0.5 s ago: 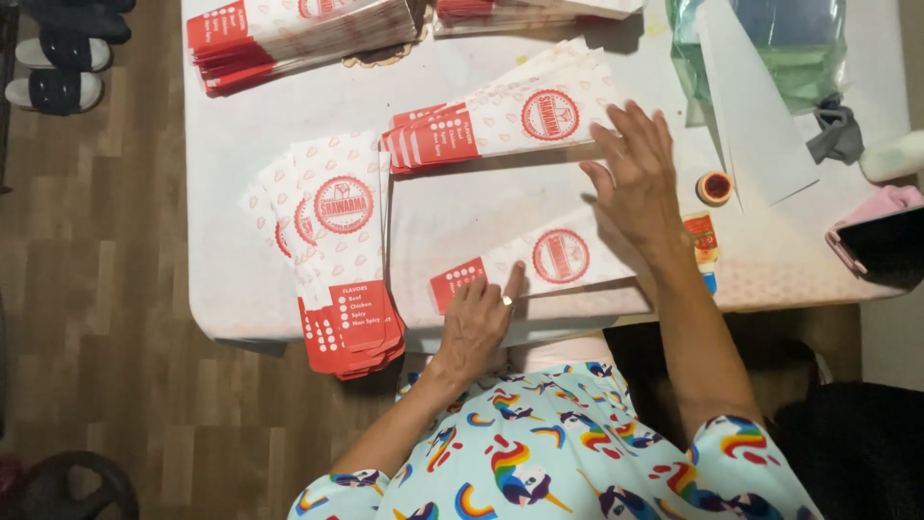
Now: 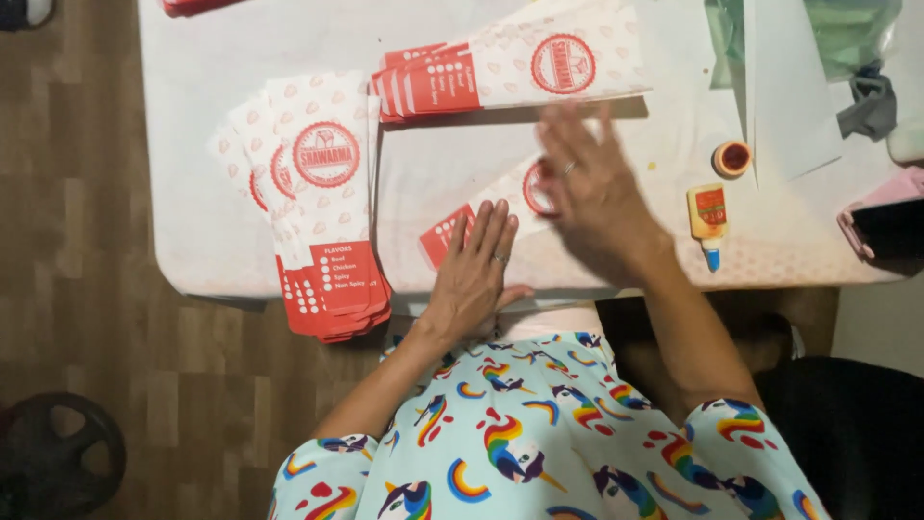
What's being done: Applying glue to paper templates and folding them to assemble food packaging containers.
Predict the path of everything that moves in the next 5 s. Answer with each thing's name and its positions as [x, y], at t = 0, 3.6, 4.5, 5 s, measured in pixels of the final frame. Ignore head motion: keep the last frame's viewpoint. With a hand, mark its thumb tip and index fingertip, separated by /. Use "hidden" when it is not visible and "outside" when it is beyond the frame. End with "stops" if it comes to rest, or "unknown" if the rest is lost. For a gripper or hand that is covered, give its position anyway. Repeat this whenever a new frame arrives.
red and white shawarma wrapper: [513, 207] [519, 198] [523, 201] [518, 259]
left hand: [536, 291]/[517, 220] [726, 303]/[790, 183] [498, 307]/[437, 242] [507, 281]/[539, 255]
right hand: [527, 201]/[531, 135] [562, 237]/[583, 174] [592, 224]/[631, 168] [561, 115]/[548, 85]

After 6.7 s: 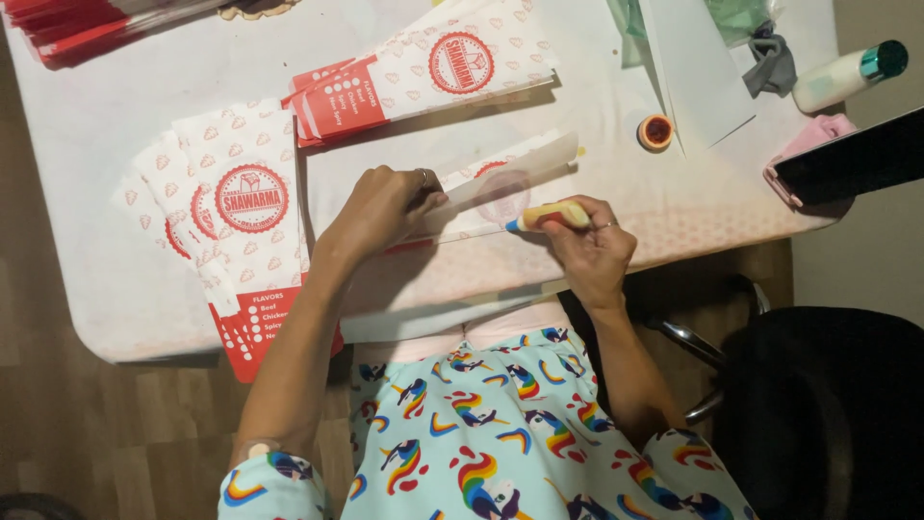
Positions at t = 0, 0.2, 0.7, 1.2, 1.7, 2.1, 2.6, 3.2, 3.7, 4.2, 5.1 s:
yellow glue bottle with blue tip: [553, 217] [584, 210] [619, 207] [481, 226] [422, 231] [637, 191] stops
left hand: [438, 197]/[436, 194] [438, 189]/[432, 191] [436, 185]/[428, 188] [429, 180]/[425, 186] [435, 190]/[433, 188] [439, 230]/[435, 243] [405, 245]/[408, 244] [404, 243]/[407, 244] [437, 260]/[436, 239] [441, 248]/[424, 243] [404, 253]/[353, 209]
right hand: [544, 220]/[563, 202] [573, 211]/[594, 196] [618, 203]/[640, 192] [479, 229]/[494, 212] [427, 235]/[439, 215] [645, 171]/[656, 149] [534, 218]/[533, 218] [533, 218]/[533, 220] [520, 209]/[526, 209] [471, 225]/[464, 165] [490, 223]/[529, 134]

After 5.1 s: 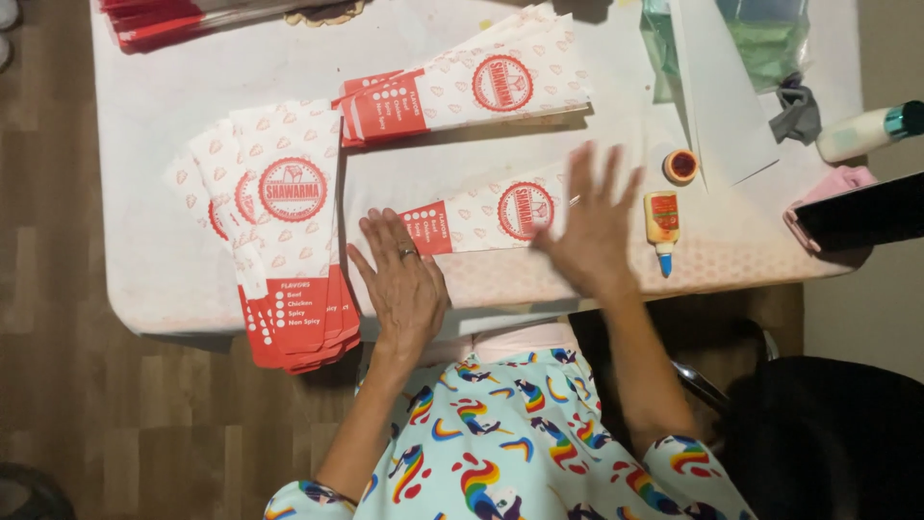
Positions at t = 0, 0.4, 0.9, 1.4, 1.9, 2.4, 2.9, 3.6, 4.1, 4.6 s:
red and white shawarma wrapper: [495, 215] [498, 219] [393, 221] [295, 221] stops
red and white shawarma wrapper: [472, 91] [472, 91] [472, 91] [514, 188] [521, 183] [521, 178] [522, 180] [515, 174] [510, 180] [516, 187]
yellow glue bottle with blue tip: [663, 224] [663, 224] [663, 224] [663, 224] [678, 212] [590, 210] [670, 210] [511, 214] [546, 192] [675, 206]
left hand: [432, 260]/[390, 213] [510, 297]/[481, 236] [365, 269]/[331, 232] [393, 229]/[390, 216] [470, 213]/[473, 209] [464, 187]/[466, 181] [465, 184]/[465, 179] [469, 178]/[462, 179] [469, 199]/[472, 185] [483, 229]/[478, 229]
right hand: [518, 239]/[563, 159] [547, 298]/[585, 222] [535, 123]/[533, 80] [540, 218]/[547, 185] [657, 211]/[682, 200] [572, 211]/[594, 200] [662, 203]/[688, 200] [504, 215]/[521, 206] [554, 186]/[576, 173] [582, 206]/[584, 200]

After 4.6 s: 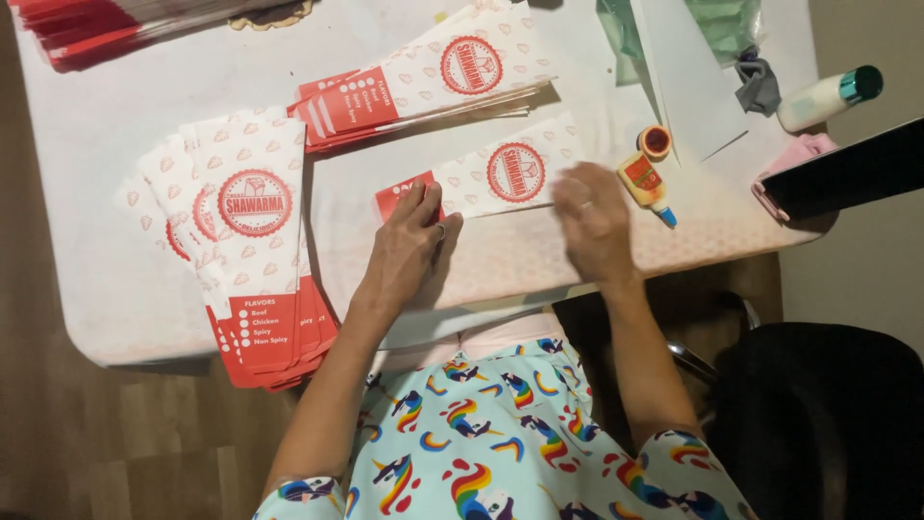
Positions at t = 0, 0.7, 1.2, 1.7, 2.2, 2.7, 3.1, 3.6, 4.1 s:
left hand: [456, 225]/[451, 226] [444, 227]/[448, 231] [449, 239]/[450, 229] [457, 224]/[445, 224] [432, 219]/[402, 180] [460, 222]/[448, 173] [466, 229]/[470, 199] [459, 221]/[462, 221] [463, 217]/[464, 219]
right hand: [554, 194]/[555, 188] [531, 206]/[533, 211] [529, 194]/[530, 197] [507, 203]/[517, 135] [505, 207]/[518, 132] [478, 280]/[483, 189] [551, 223]/[567, 182] [537, 204]/[542, 205] [537, 200]/[543, 206]

